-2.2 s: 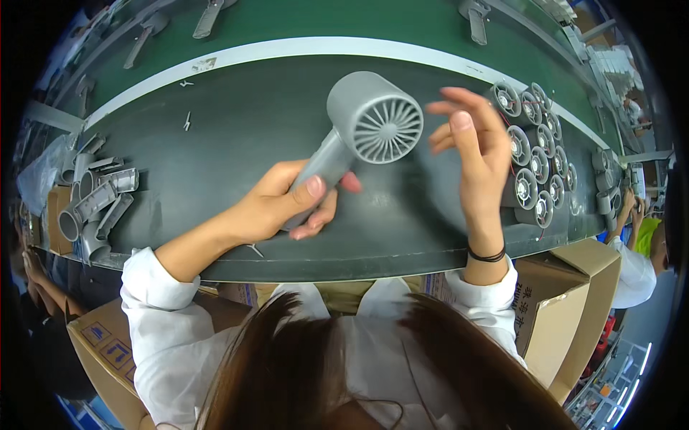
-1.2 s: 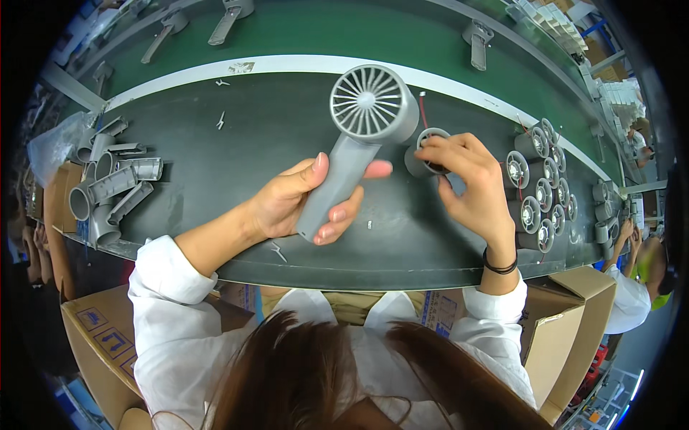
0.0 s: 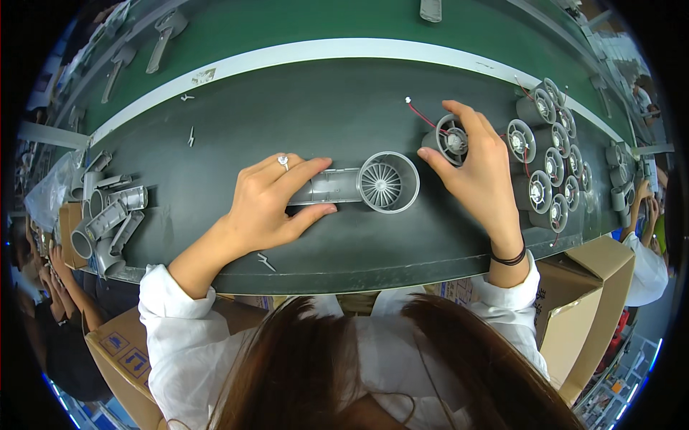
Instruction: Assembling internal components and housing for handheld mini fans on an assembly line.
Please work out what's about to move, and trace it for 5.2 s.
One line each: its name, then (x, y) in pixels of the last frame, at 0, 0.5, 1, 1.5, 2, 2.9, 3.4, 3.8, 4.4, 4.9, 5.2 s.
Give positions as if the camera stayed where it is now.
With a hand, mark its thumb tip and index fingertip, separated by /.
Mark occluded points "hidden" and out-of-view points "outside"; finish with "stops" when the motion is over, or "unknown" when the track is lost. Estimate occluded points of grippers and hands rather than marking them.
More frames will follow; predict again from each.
gray cylindrical fan motor with red wire: (449, 141) (447, 171) (433, 223) (439, 214) (445, 219) (404, 256) (424, 233) (449, 194) (414, 190) (398, 201) (389, 205)
left hand: (329, 206)/(325, 162) (349, 237)/(329, 168) (362, 219)/(354, 216) (361, 233)/(348, 247) (359, 237)/(337, 257) (348, 243)/(327, 257) (359, 238)/(338, 249) (357, 237)/(339, 182) (337, 203)/(347, 164) (348, 208)/(351, 176) (352, 205)/(348, 182)
right hand: (430, 152)/(445, 108) (426, 167)/(449, 125) (399, 221)/(426, 164) (396, 256)/(427, 194) (398, 271)/(429, 216) (375, 282)/(390, 253) (384, 281)/(408, 221) (405, 221)/(439, 175) (399, 204)/(406, 180) (384, 217)/(391, 194) (387, 210)/(393, 197)

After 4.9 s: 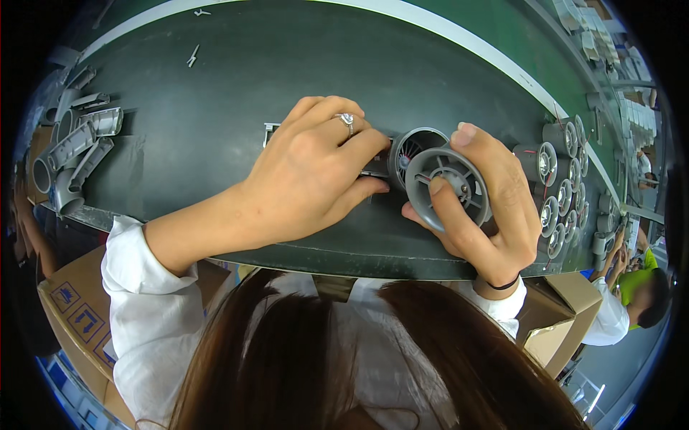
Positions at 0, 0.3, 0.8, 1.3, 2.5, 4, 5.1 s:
gray fan housing with grille and handle: (388, 157) (388, 155) (389, 165) (381, 186) (374, 186) (364, 185) (358, 163)
gray cylindrical fan motor with red wire: (447, 189) (436, 191) (438, 185) (426, 162) (423, 155) (413, 205) (406, 136)
left hand: (362, 180)/(381, 144) (370, 177)/(376, 149) (363, 171)/(366, 164) (358, 179)/(359, 169) (350, 170)/(349, 160) (340, 201)/(355, 170) (324, 147)/(347, 128)
right hand: (410, 201)/(439, 179) (419, 195)/(439, 183) (401, 216)/(435, 180) (385, 231)/(431, 160) (405, 205)/(451, 162) (353, 269)/(431, 226) (454, 166)/(444, 133)

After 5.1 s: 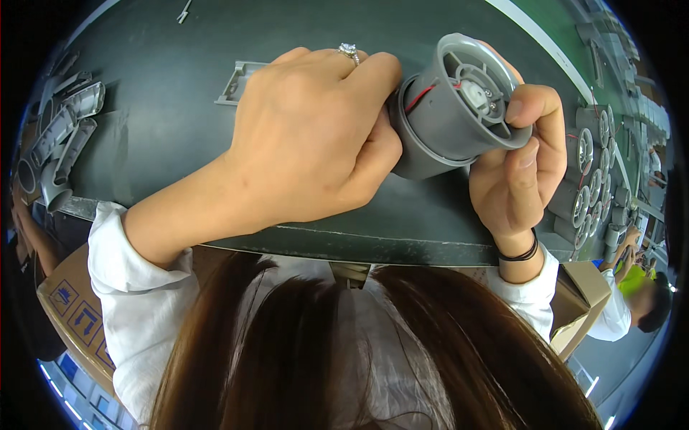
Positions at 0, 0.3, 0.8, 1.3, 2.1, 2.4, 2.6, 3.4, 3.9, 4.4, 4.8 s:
gray fan housing with grille and handle: (396, 131) (398, 119) (391, 94) (407, 99) (402, 54) (409, 91) (418, 70) (576, 54) (616, 104) (542, 139) (530, 186)
gray cylindrical fan motor with red wire: (465, 103) (462, 106) (450, 108) (481, 128) (461, 49) (475, 49) (482, 46) (570, 117) (604, 142) (596, 167) (559, 208)
left hand: (352, 109)/(383, 87) (352, 113)/(384, 91) (352, 126)/(380, 102) (350, 152)/(364, 131) (323, 157)/(337, 137) (314, 166)/(326, 147) (327, 162)/(339, 142) (357, 154)/(353, 141) (377, 148)/(354, 134) (336, 152)/(349, 142) (348, 158)/(349, 144)
right hand: (527, 149)/(507, 105) (519, 166)/(499, 119) (455, 178)/(475, 145) (398, 215)/(467, 186) (405, 228)/(452, 109) (401, 242)/(454, 109) (386, 251)/(439, 100) (403, 184)/(564, 114) (407, 184)/(464, 104) (387, 194)/(442, 113) (395, 199)/(439, 118)

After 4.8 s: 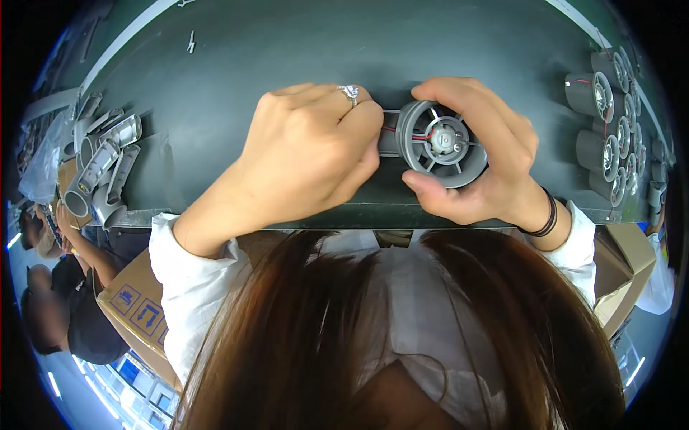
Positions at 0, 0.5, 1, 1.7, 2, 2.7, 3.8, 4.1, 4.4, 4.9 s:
gray fan housing with grille and handle: (390, 133) (366, 143) (376, 123) (390, 99) (431, 56) hidden hidden hidden hidden hidden
gray cylindrical fan motor with red wire: (442, 143) (421, 152) (428, 115) (494, 86) (547, 90) hidden hidden hidden hidden hidden
gray fan housing with grille and handle: hidden hidden hidden hidden hidden hidden (85, 98) outside (476, 65) (415, 45)
left hand: (362, 138)/(359, 126) (345, 134)/(346, 130) (338, 148)/(330, 150) (333, 158)/(326, 149) (323, 117)/(303, 121) outside (93, 81)/(95, 70) unknown
right hand: (406, 168)/(430, 88) (414, 165)/(430, 90) (411, 172)/(421, 89) (412, 177)/(415, 98) (412, 166)/(435, 74) (423, 131)/(440, 56) (454, 130)/(467, 78) (468, 132)/(531, 40) (487, 133)/(568, 23) (523, 122)/(582, 24)

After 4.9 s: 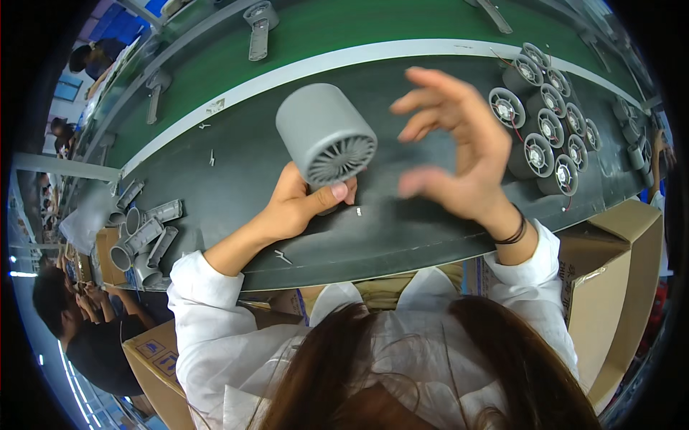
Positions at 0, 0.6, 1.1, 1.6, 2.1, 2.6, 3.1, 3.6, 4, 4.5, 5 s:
gray fan housing with grille and handle: (325, 150) (300, 131) (322, 144) (361, 191) (360, 192) (363, 192) (364, 191) stops
gray cylindrical fan motor with red wire: (505, 110) (446, 118) (414, 174) (420, 129) (370, 159) (373, 159) (375, 166) (384, 154) (378, 174) (389, 150) (386, 158)
left hand: (346, 190)/(357, 168) (274, 123)/(335, 123) (323, 174)/(314, 139) (347, 218)/(349, 173) (354, 212)/(349, 178) (356, 204)/(347, 181) (359, 199)/(351, 183) (359, 200)/(361, 182) (337, 205)/(357, 200) (326, 185)/(334, 176) (353, 215)/(350, 199)
right hand: (388, 171)/(409, 75) (434, 133)/(432, 78) (436, 202)/(391, 153) (423, 147)/(423, 93) (390, 169)/(381, 165) (388, 173)/(384, 184) (389, 187)/(383, 202) (395, 172)/(390, 165) (390, 192)/(383, 175) (413, 159)/(386, 148) (414, 170)/(373, 158)

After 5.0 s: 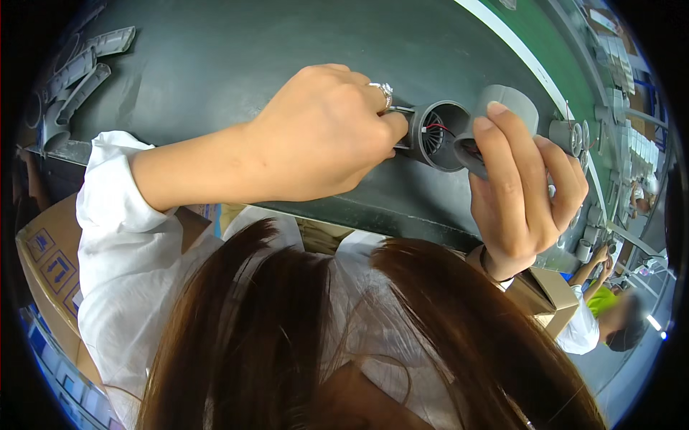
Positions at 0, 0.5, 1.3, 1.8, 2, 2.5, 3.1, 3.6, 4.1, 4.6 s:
gray fan housing with grille and handle: (416, 131) (413, 129) (414, 129) (417, 128) (415, 127) (412, 123) (400, 126) (395, 129) stops
gray cylindrical fan motor with red wire: (496, 131) (492, 130) (468, 142) (464, 140) (462, 133) (466, 132) (451, 128) (440, 131) stops
left hand: (372, 147)/(386, 128) (372, 146)/(373, 139) (388, 147)/(385, 125) (373, 148)/(373, 145) (373, 145)/(378, 139) (373, 137)/(392, 110) (357, 139)/(378, 101) (355, 139)/(372, 103) (360, 148)/(378, 104) (358, 143)/(373, 102)
right hand: (486, 152)/(483, 119) (484, 153)/(482, 113) (475, 157)/(477, 94) (461, 156)/(469, 90) (447, 149)/(468, 84) (440, 157)/(471, 82) (428, 159)/(459, 78) (395, 168)/(441, 79) (415, 176)/(439, 89) (412, 168)/(446, 85)

